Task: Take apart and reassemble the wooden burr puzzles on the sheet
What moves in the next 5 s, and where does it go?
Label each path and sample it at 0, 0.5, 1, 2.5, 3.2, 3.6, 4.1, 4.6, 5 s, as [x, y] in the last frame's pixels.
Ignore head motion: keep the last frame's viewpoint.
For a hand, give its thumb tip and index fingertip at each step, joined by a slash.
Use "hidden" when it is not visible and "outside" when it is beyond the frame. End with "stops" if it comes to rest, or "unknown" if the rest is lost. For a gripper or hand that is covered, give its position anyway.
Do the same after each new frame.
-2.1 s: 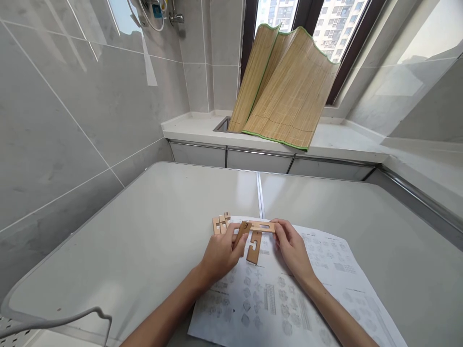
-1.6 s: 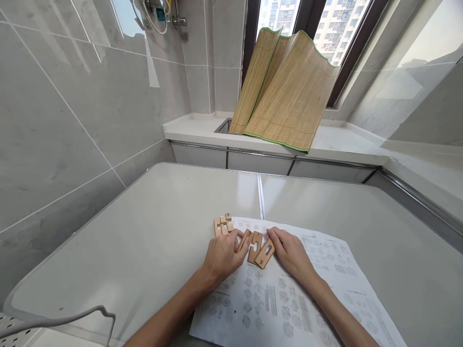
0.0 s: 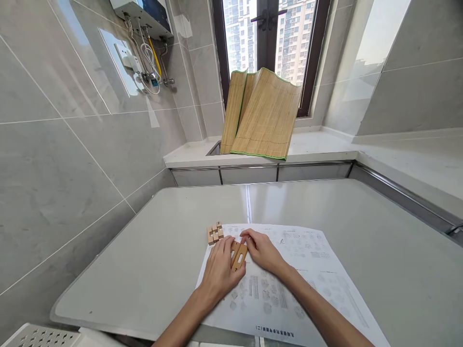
flat wooden plate with side notch: hidden [215, 252] [203, 240] stops
flat wooden plate with side notch: [235, 252] [214, 263] [201, 245] stops
flat wooden plate with closed slot: [239, 257] [217, 272] [215, 265] stops
small notched wooden stick: [211, 235] [211, 235] [211, 235] [210, 227] [211, 228] [236, 254] [237, 256] [235, 238] [238, 237]
small notched wooden stick: [216, 233] [216, 233] [216, 233] [213, 224] [212, 224] [235, 245] [233, 248] stops
small notched wooden stick: [220, 230] [220, 230] [220, 230] [219, 224] [219, 226] [249, 253] [251, 260] [250, 248] [243, 240]
left hand: [239, 263]/[238, 240] [215, 280]/[213, 252] [202, 227]/[201, 225] [224, 232]/[218, 216] [225, 234]/[217, 214] [252, 270]/[249, 234] [244, 274]/[241, 247] [238, 251]/[237, 227] [242, 249]/[238, 226]
right hand: [247, 239]/[240, 239] [252, 236]/[247, 237] [253, 232]/[250, 236] [252, 234]/[247, 237] [252, 234]/[248, 238] [253, 229]/[251, 231] [248, 243]/[249, 243] [251, 244]/[252, 244] [245, 231]/[249, 234]

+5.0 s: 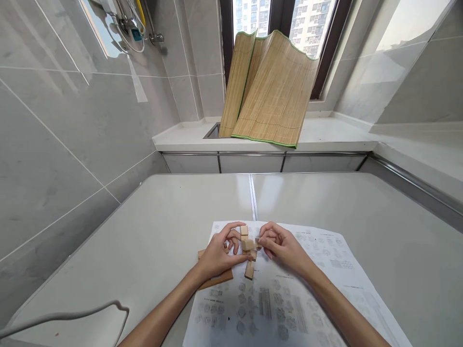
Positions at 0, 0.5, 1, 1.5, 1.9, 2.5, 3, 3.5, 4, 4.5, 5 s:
small notched wooden stick: [245, 239] [247, 243] [247, 243] [248, 244] [251, 248] [251, 249] [237, 228] [247, 240] [243, 236] [237, 230] [242, 235]
small notched wooden stick: [250, 268] [250, 268] [250, 268] [250, 268] [250, 268] [250, 268] [250, 268] [250, 268] [250, 268] [248, 265] [254, 245]
small notched wooden stick: [252, 245] [247, 242] [247, 240] [248, 242] [248, 244] [250, 242] [237, 227] [247, 235] [242, 231] [235, 225] [241, 229]
left hand: [254, 258]/[247, 227] [255, 260]/[248, 230] [255, 260]/[248, 232] [258, 262]/[250, 233] [260, 271]/[253, 235] [260, 274]/[254, 236] [248, 242]/[238, 222] [255, 253]/[249, 231] [242, 232]/[245, 227] [234, 226]/[236, 223] [240, 233]/[242, 225]
right hand: [259, 237]/[261, 239] [257, 234]/[253, 236] [252, 243]/[258, 248] [252, 244]/[261, 257] [255, 242]/[269, 266] [258, 232]/[267, 269] [251, 245]/[259, 248] [254, 238]/[249, 237] [256, 235]/[254, 238] [251, 283]/[251, 258] [255, 256]/[250, 239]

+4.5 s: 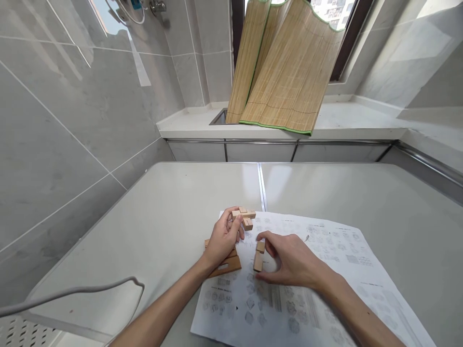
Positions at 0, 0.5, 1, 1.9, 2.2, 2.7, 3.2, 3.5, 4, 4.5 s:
flat wooden plate with side notch: [207, 243] [207, 243] [207, 243] [207, 243] [207, 243] [207, 243] [220, 249] [219, 251] [284, 273] [280, 275]
flat wooden plate with side notch: [231, 254] [231, 254] [231, 254] [231, 254] [231, 254] [231, 254] [222, 260] [219, 262] [277, 284] [280, 288]
flat wooden plate with closed slot: [225, 266] [225, 266] hidden hidden hidden hidden [222, 276] [220, 280] [284, 303] [284, 305]
small notched wooden stick: [246, 220] [251, 225] [259, 237] [265, 241] [259, 232] [261, 237] [295, 221] [336, 233] stops
small notched wooden stick: [259, 256] [268, 236] [269, 242] [267, 239] [262, 229] [265, 236] [296, 221] [336, 233] stops
small notched wooden stick: [244, 214] [250, 219] [258, 231] [260, 235] [254, 228] [259, 235] [293, 220] [333, 232] stops
left hand: [243, 215]/[244, 212] [249, 222]/[251, 214] [255, 235]/[261, 223] [274, 263]/[269, 227] [267, 252]/[261, 221] [269, 261]/[263, 222] [238, 284]/[228, 231] [222, 281]/[217, 248] [276, 297]/[269, 264] [265, 275]/[258, 264]
right hand: [259, 274]/[260, 249] [265, 247]/[259, 229] [268, 248]/[257, 250] [272, 231]/[260, 233] [268, 229]/[266, 235] [270, 230]/[271, 249] [304, 223]/[314, 241] [353, 237]/[359, 257] [372, 325]/[364, 330] [391, 332]/[380, 339]

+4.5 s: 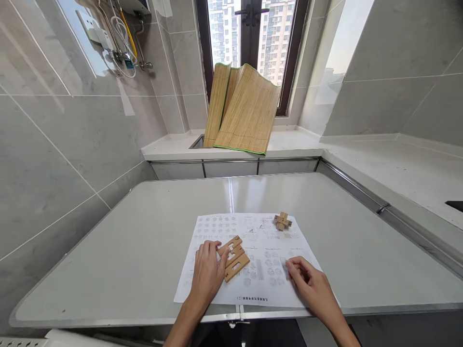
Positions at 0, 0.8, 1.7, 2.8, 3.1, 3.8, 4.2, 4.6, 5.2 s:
flat wooden plate with side notch: [231, 245] [219, 260] [204, 285] [208, 296] [207, 294] [209, 299] [209, 300] [209, 297] [200, 270]
flat wooden plate with side notch: [234, 255] [212, 284] [212, 284] [212, 284] [212, 284] [212, 284] [212, 284] [212, 284] [221, 281]
flat wooden plate with closed slot: [237, 267] [240, 280] [229, 285] [228, 294] [223, 293] [211, 296] [213, 297] [212, 296] [200, 273]
left hand: [225, 251]/[223, 247] [214, 264]/[215, 275] [197, 273]/[199, 290] [204, 281]/[201, 299] [203, 280]/[202, 299] [204, 285]/[205, 302] [207, 289]/[207, 302] [206, 287]/[206, 300] [190, 271]/[196, 282]
right hand: [287, 263]/[289, 275] [256, 279]/[265, 263] [223, 311]/[235, 271] [229, 320]/[227, 268] [226, 318]/[223, 269] [219, 322]/[212, 271] [217, 321]/[212, 274] [215, 317]/[211, 273] [234, 285]/[240, 261]

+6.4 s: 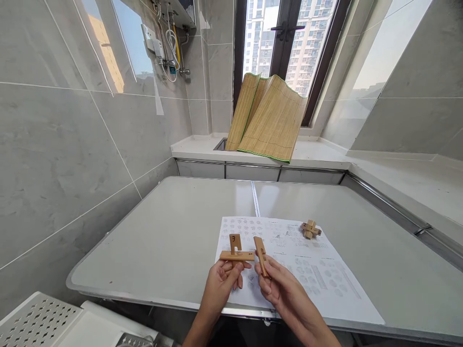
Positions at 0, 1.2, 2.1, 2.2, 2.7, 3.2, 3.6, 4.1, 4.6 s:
flat wooden plate with side notch: [236, 246] [244, 257] [249, 264] [245, 263] [250, 263] [259, 261] [331, 247] [335, 242] [335, 242]
flat wooden plate with side notch: [261, 256] [250, 264] [254, 268] [249, 273] [252, 277] [259, 268] [332, 250] [336, 241] [336, 241]
flat wooden plate with closed slot: [237, 255] [248, 264] [254, 273] [250, 270] [253, 271] [260, 265] [332, 251] [334, 242] [334, 242]
left hand: [243, 263]/[243, 264] [256, 277]/[263, 283] [254, 284]/[261, 290] [252, 283]/[258, 285] [255, 291]/[266, 294] [259, 284]/[265, 285] [257, 273]/[261, 276] [258, 270]/[260, 276] [233, 255]/[233, 255]
right hand: [265, 260]/[260, 259] [247, 275]/[248, 265] [254, 282]/[247, 289] [253, 282]/[247, 277] [248, 297]/[262, 243] [254, 284]/[267, 243] [317, 253]/[337, 238] [331, 258]/[361, 247] [331, 265]/[327, 268]

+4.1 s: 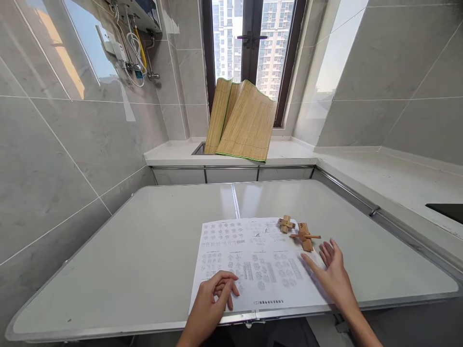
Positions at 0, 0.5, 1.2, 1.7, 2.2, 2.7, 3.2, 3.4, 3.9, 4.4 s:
left hand: [235, 278]/[239, 284] [211, 266]/[212, 266] [202, 271]/[205, 274] stops
right hand: [304, 252]/[329, 237] [303, 260]/[301, 262] stops

